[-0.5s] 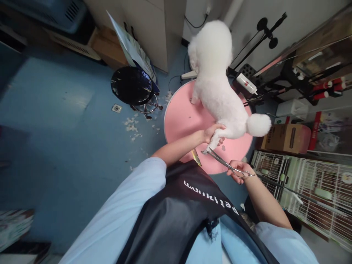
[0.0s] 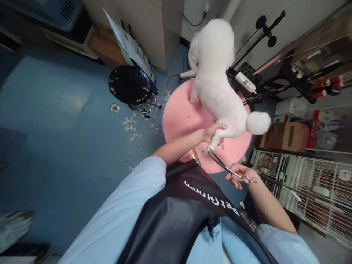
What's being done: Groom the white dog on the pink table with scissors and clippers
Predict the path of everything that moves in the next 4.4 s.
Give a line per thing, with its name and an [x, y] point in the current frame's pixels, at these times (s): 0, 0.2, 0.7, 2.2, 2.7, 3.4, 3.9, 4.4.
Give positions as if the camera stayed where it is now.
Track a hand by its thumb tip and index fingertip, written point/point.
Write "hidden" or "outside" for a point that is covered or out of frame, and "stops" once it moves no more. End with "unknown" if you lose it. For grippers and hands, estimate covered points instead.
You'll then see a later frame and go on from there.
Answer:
curved steel grooming scissors: [229, 170] [227, 170] [218, 172] [216, 156] [221, 157] [228, 159] [218, 159] [197, 155]
left hand: [224, 129]/[226, 135] [225, 129]/[227, 135] [223, 128]/[226, 133] [215, 129]/[217, 131] [217, 131]/[218, 134] unknown
right hand: [245, 181]/[225, 179] [241, 182]/[224, 178] [220, 182]/[214, 177] [222, 164]/[217, 160] [228, 164]/[224, 160] [237, 167]/[233, 157] [225, 168]/[220, 161] [197, 161]/[197, 156]

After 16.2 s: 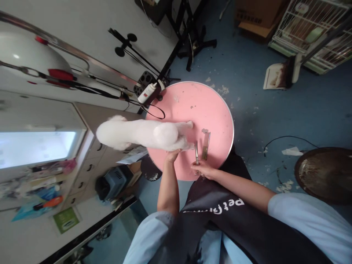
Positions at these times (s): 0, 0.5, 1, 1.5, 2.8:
right hand: [188, 167]/[192, 166] [199, 167]/[199, 159] [203, 165]/[200, 159] [205, 162]/[202, 158] [205, 167]/[199, 164]

